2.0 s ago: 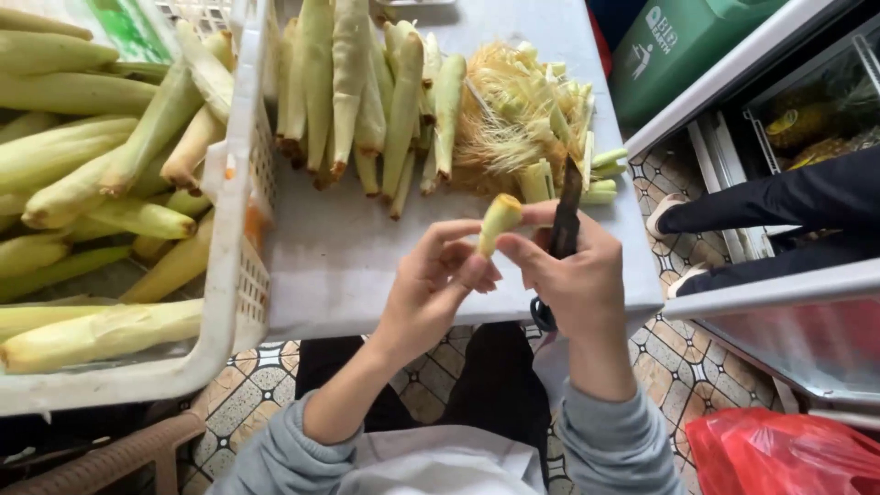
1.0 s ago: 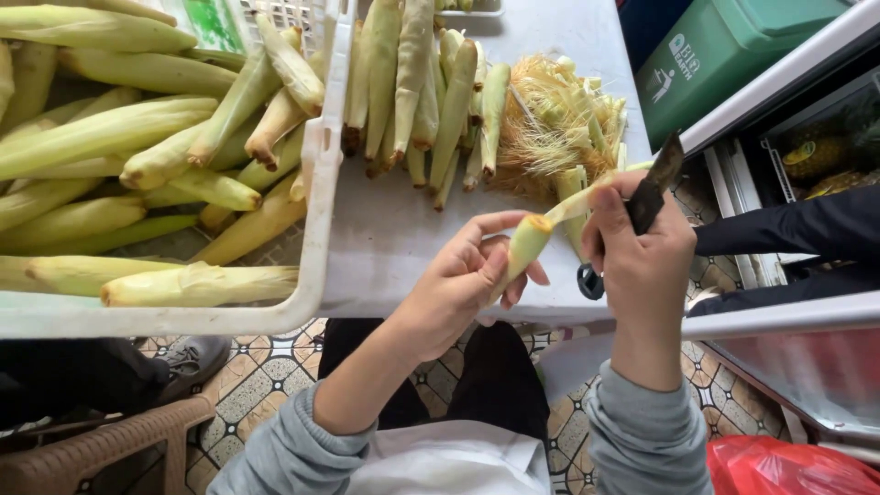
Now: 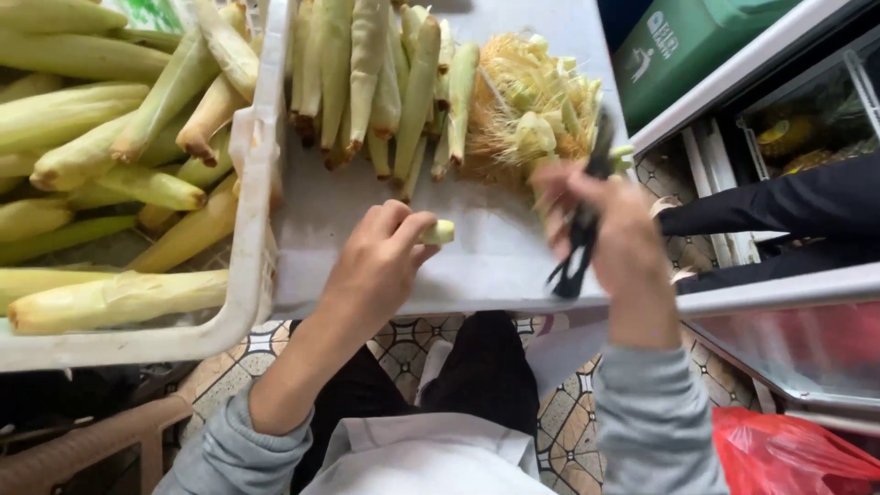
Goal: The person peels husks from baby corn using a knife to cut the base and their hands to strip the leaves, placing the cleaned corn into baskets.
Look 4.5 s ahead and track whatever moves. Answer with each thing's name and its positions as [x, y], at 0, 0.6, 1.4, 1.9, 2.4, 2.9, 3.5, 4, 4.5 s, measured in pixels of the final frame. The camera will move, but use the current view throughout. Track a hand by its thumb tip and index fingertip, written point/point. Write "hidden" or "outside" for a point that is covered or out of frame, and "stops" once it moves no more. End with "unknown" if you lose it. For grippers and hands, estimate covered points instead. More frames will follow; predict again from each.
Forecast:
black utility knife: [584, 213] [526, 289] [471, 287] [464, 282] [455, 275] [492, 286] [567, 221] [578, 225] [586, 258]
small partly peeled baby corn: [429, 232] [432, 253] [437, 251] [438, 249] [439, 250] [435, 249] [444, 253] [449, 255] [483, 256]
left hand: [436, 244]/[436, 224] [430, 258]/[433, 248] [433, 256]/[439, 250] [430, 253]/[438, 251] [432, 254]/[438, 251] [444, 260]/[433, 237] [445, 264]/[457, 232] [464, 270]/[464, 228] [487, 277]/[485, 247]
right hand: [565, 172]/[536, 171] [511, 290]/[514, 237] [473, 310]/[468, 260] [469, 312]/[464, 260] [458, 306]/[457, 256] [489, 311]/[491, 265] [554, 183]/[532, 158] [567, 190]/[519, 161] [494, 259]/[508, 247]

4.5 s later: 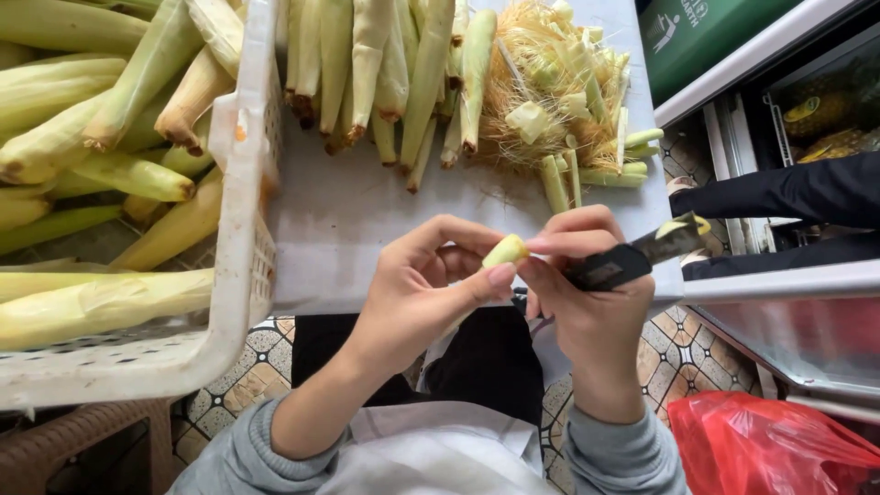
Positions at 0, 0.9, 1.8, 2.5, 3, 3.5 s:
black utility knife: [619, 263] [596, 185] [591, 229] [545, 278] [558, 288] [571, 249]
small partly peeled baby corn: [503, 256] [469, 260] [461, 240] [455, 212] [456, 209] [509, 194]
left hand: [508, 281]/[506, 246] [467, 224]/[487, 236] [455, 205]/[472, 193] [432, 188]/[442, 158] [432, 204]/[422, 167] [527, 216]/[500, 174]
right hand: [515, 260]/[530, 246] [588, 129]/[583, 82] [579, 168]/[579, 147] [491, 276]/[490, 252] [513, 271]/[505, 285] [515, 244]/[524, 224]

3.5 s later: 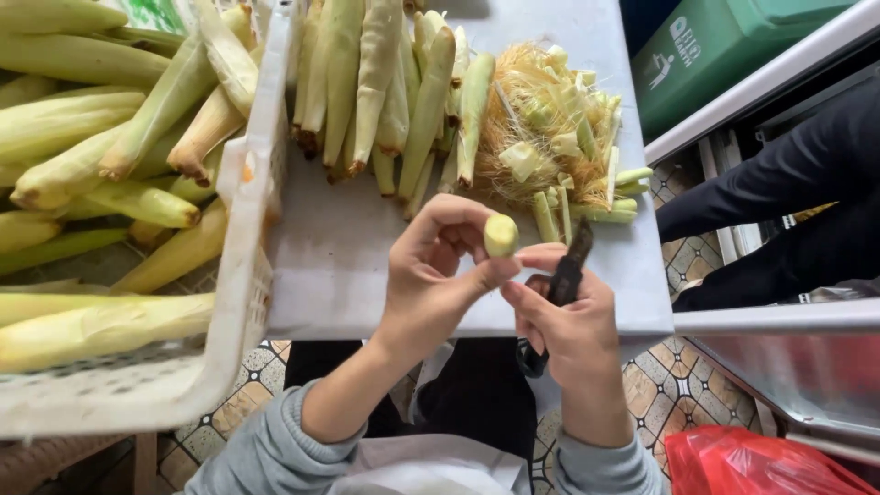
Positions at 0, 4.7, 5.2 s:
black utility knife: [561, 292] hidden outside
left hand: [515, 264]/[491, 223] [120, 320]/[67, 310] [101, 263]/[108, 251]

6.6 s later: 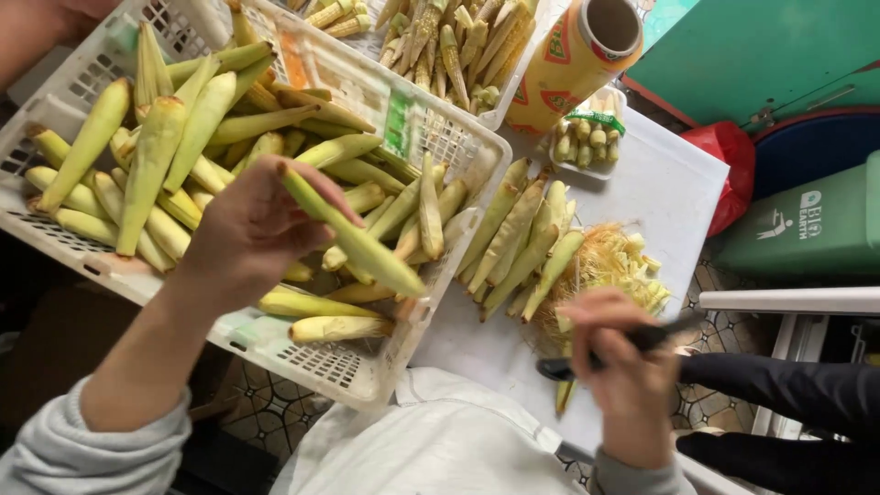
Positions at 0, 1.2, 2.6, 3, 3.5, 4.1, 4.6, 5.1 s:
black utility knife: [626, 345] [551, 320] [588, 337] [588, 333] [600, 351] [623, 405] [683, 439] [658, 414]
slender green unhusked baby corn: [352, 234] [444, 271] [504, 273] [506, 272] [510, 291] [544, 336] [616, 391] [577, 392]
left hand: [329, 235]/[324, 221] [509, 296]/[503, 279] [536, 284]/[530, 258] [541, 280]/[536, 261] [566, 318]/[561, 300] [607, 382]/[600, 357] [626, 406]/[640, 387] [576, 398]/[578, 386]
right hand: [599, 332]/[580, 321] [517, 306]/[516, 270] [559, 325]/[580, 272] [563, 318]/[580, 269] [578, 332]/[584, 285] [605, 380]/[607, 330] [660, 421]/[667, 370] [624, 410]/[638, 364]

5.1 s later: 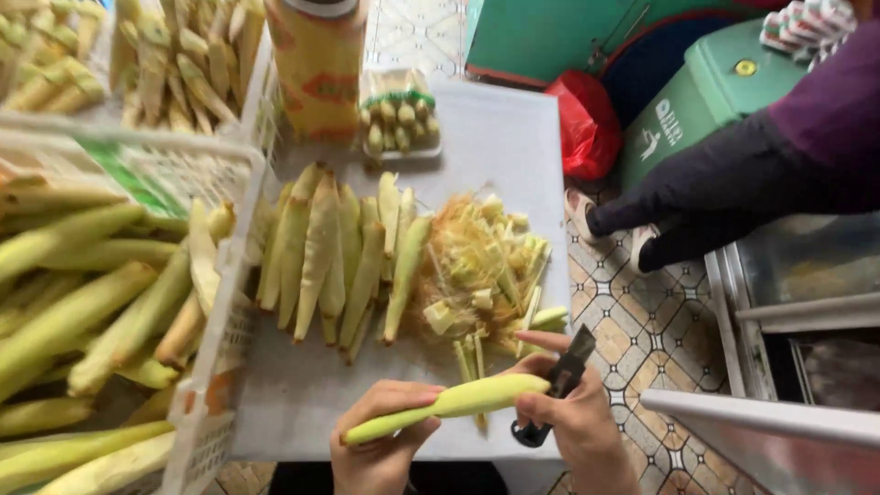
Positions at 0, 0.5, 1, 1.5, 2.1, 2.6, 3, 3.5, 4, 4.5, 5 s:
black utility knife: [557, 385] [517, 449] [464, 432] [471, 448] [426, 428] [422, 424] [421, 420] [424, 418] [423, 406] [421, 420] [420, 424]
slender green unhusked baby corn: [448, 404] [415, 468] [403, 424] [364, 397] [360, 402] [360, 402] [361, 403] [361, 401] [362, 398] [364, 394] [363, 404]
left hand: [439, 415]/[436, 400] outside/[381, 481] [401, 447]/[404, 419] [405, 398]/[410, 398] [402, 403]/[404, 402] [403, 406]/[406, 402] [401, 404]/[408, 398] stops
right hand: [516, 399]/[520, 335] [481, 460]/[486, 405] [431, 420]/[439, 377] [456, 450]/[459, 413] [428, 464]/[429, 424] [424, 461]/[428, 421] [422, 456]/[426, 418] [427, 456]/[427, 414] [428, 446]/[428, 403] [430, 450]/[420, 416] [430, 458]/[420, 424]

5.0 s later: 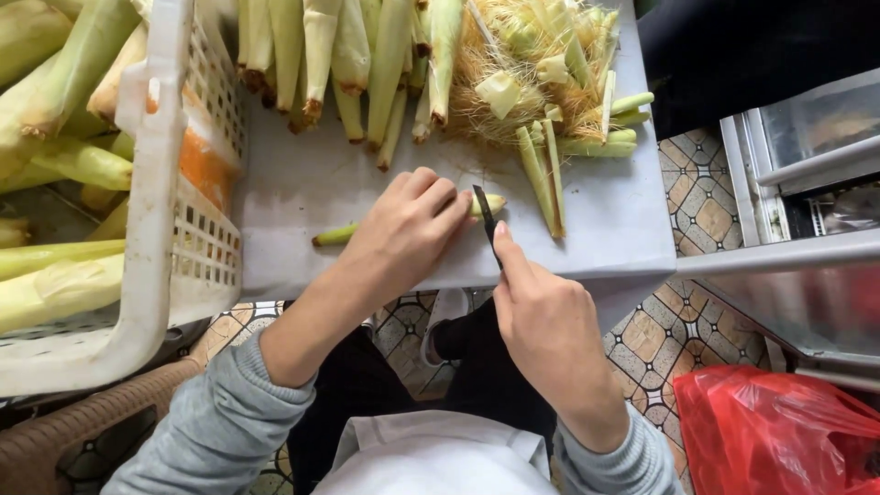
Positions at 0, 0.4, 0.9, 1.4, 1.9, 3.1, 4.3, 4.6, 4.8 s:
slender green unhusked baby corn: [408, 221] [408, 220] [408, 216] [407, 221] [408, 217] [403, 203] [399, 191] stops
left hand: [466, 208]/[464, 203] [462, 212]/[461, 210] [462, 202]/[459, 203] [459, 206]/[461, 209] [455, 208]/[457, 210] [453, 199]/[452, 200] [456, 187]/[449, 196] stops

